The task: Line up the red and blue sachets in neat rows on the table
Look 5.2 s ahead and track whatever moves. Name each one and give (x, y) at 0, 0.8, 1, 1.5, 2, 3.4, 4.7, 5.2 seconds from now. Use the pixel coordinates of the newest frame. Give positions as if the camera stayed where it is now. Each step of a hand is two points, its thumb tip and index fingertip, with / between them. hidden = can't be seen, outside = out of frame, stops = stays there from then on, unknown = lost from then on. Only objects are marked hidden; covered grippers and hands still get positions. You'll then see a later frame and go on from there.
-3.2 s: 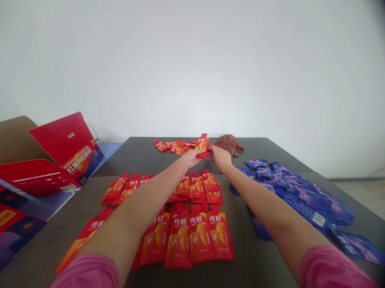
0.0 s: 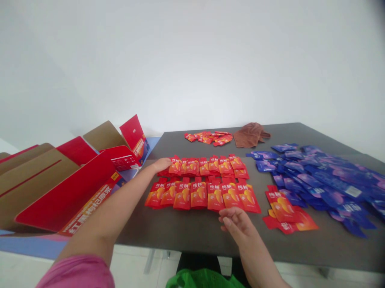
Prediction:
red sachet: (283, 224) (276, 219) (275, 226) (280, 246) (299, 256) (175, 167) hidden hidden
red sachet: (280, 204) (281, 205) (280, 211) (284, 226) (295, 230) (197, 165) hidden hidden
left hand: (176, 162)/(174, 165) (252, 236)/(260, 226) (256, 241)/(265, 235) (279, 263)/(277, 238) (290, 265)/(294, 254) (184, 162)/(187, 164) (190, 171)/(190, 159) (188, 177)/(190, 163)
right hand: (223, 216)/(224, 215) (281, 224)/(286, 207) (278, 234)/(282, 218) (287, 247)/(287, 236) (311, 257)/(307, 251) (203, 171)/(201, 170) (226, 146)/(224, 133) unknown

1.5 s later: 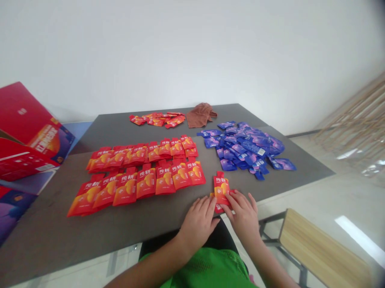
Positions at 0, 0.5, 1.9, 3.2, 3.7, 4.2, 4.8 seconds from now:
red sachet: (218, 206) (229, 209) (114, 160) hidden hidden hidden hidden
red sachet: (221, 190) (228, 190) (144, 153) hidden hidden hidden hidden
bunch of red sachets: (173, 120) (173, 120) (173, 120) (172, 122) hidden hidden (175, 132)
left hand: (218, 219)/(217, 201) (225, 217)/(227, 208) (129, 152)/(134, 153) (129, 161)/(128, 148) (129, 169)/(128, 152) (132, 172)/(132, 155) (133, 170)/(135, 156)
right hand: (224, 205)/(224, 196) (237, 205)/(236, 202) (152, 159)/(151, 158) (179, 129)/(176, 116) unknown

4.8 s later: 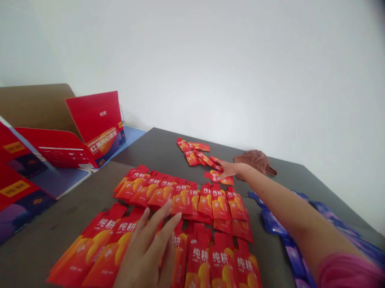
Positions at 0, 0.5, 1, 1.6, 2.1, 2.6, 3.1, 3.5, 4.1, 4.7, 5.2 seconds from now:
bunch of red sachets: (219, 172) (223, 169) (218, 164) (261, 169) (310, 208) hidden outside outside hidden outside outside
red sachet: hidden hidden hidden hidden hidden (244, 244) (213, 210) (205, 198) hidden hidden hidden
red sachet: hidden hidden hidden hidden hidden hidden hidden hidden (239, 207) (220, 204) (204, 192)
left hand: (167, 239)/(179, 218) (167, 229)/(178, 211) (171, 228)/(181, 211) (221, 225)/(228, 208) (226, 220)/(233, 213) (236, 261)/(223, 235) (218, 219)/(212, 203) (207, 197)/(202, 190) (245, 232)/(234, 237) (221, 203)/(224, 202) (206, 186)/(209, 190)
right hand: (218, 179)/(215, 161) (219, 168)/(220, 165) (220, 172)/(222, 167) (253, 172)/(251, 170) (276, 196)/(271, 190) (256, 268)/(244, 242) (267, 239)/(252, 226) (278, 239)/(262, 226) (282, 244)/(264, 230) (258, 234)/(244, 228) (267, 229)/(259, 226)

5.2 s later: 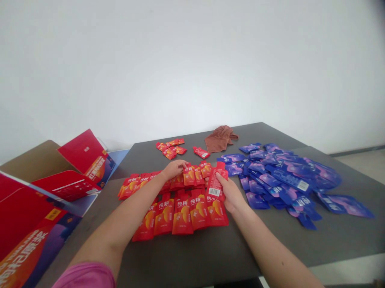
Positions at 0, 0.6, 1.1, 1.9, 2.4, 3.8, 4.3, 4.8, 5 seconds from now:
bunch of red sachets: (217, 182) (214, 181) (194, 181) (188, 179) hidden hidden hidden hidden hidden
red sachet: (201, 152) (201, 152) (201, 152) (197, 152) (181, 157) hidden hidden hidden hidden
small stack of red sachets: (173, 152) (173, 152) (173, 152) (173, 152) (173, 152) (173, 152) (172, 154) (166, 154) (161, 154)
left hand: (182, 168)/(186, 169) (181, 196)/(188, 188) (168, 201)/(177, 194) (166, 202)/(175, 196) (163, 195)/(168, 190) (132, 213)/(137, 204) (149, 205)/(154, 193) (146, 203)/(150, 191) (137, 194)/(140, 190)
right hand: (215, 174)/(212, 174) (220, 171)/(212, 171) (193, 172)/(196, 168) (197, 158)/(199, 154) (181, 165)/(182, 166) (181, 163)/(182, 165) (174, 152)/(179, 148) unknown

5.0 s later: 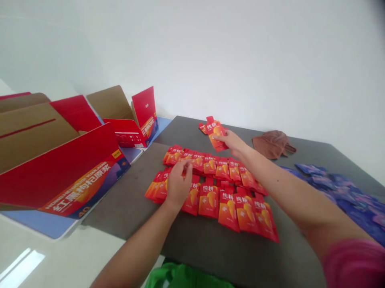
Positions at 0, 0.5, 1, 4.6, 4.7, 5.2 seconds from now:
small stack of red sachets: (217, 135) (201, 171) (198, 192) hidden hidden hidden
handful of red sachets: (203, 127) (203, 127) (203, 127) (239, 137) (239, 130) (279, 197)
left hand: (191, 166)/(192, 163) (196, 178)/(191, 187) (181, 183)/(176, 191) (240, 139)/(235, 139) (242, 135)/(238, 134) (282, 209)/(272, 197)
right hand: (212, 138)/(214, 137) (216, 185)/(214, 181) (203, 198)/(201, 185) (293, 247)/(296, 246) (294, 247)/(297, 246) (316, 241)/(294, 219)

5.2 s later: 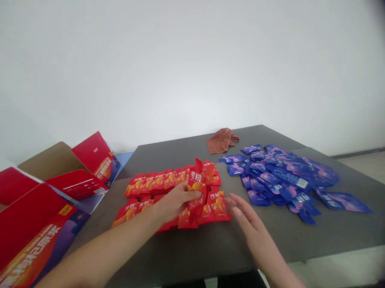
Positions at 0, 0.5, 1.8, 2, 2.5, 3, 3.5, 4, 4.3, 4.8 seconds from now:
handful of red sachets: (197, 188) (211, 240) (227, 243) (224, 250) (217, 260) (194, 253) (217, 258) (218, 280) (211, 252) (210, 239)
red sachet: hidden hidden (238, 230) (229, 234) (196, 218) (190, 208) (192, 213) (188, 214) (188, 214) hidden
left hand: (204, 195)/(205, 189) (215, 259)/(217, 234) (189, 223)/(190, 211) (209, 253)/(206, 259) (185, 206)/(191, 208) (194, 193)/(199, 199) (199, 192)/(208, 187) outside (200, 263)/(195, 224) (196, 228)/(193, 214)
right hand: (235, 208)/(230, 198) (210, 237)/(205, 226) (236, 229)/(232, 223) (236, 232)/(231, 221) (218, 254)/(212, 246) (194, 236)/(190, 233) (218, 240)/(212, 240) (227, 248)/(218, 250) (229, 255)/(227, 255) (222, 245)/(222, 255)

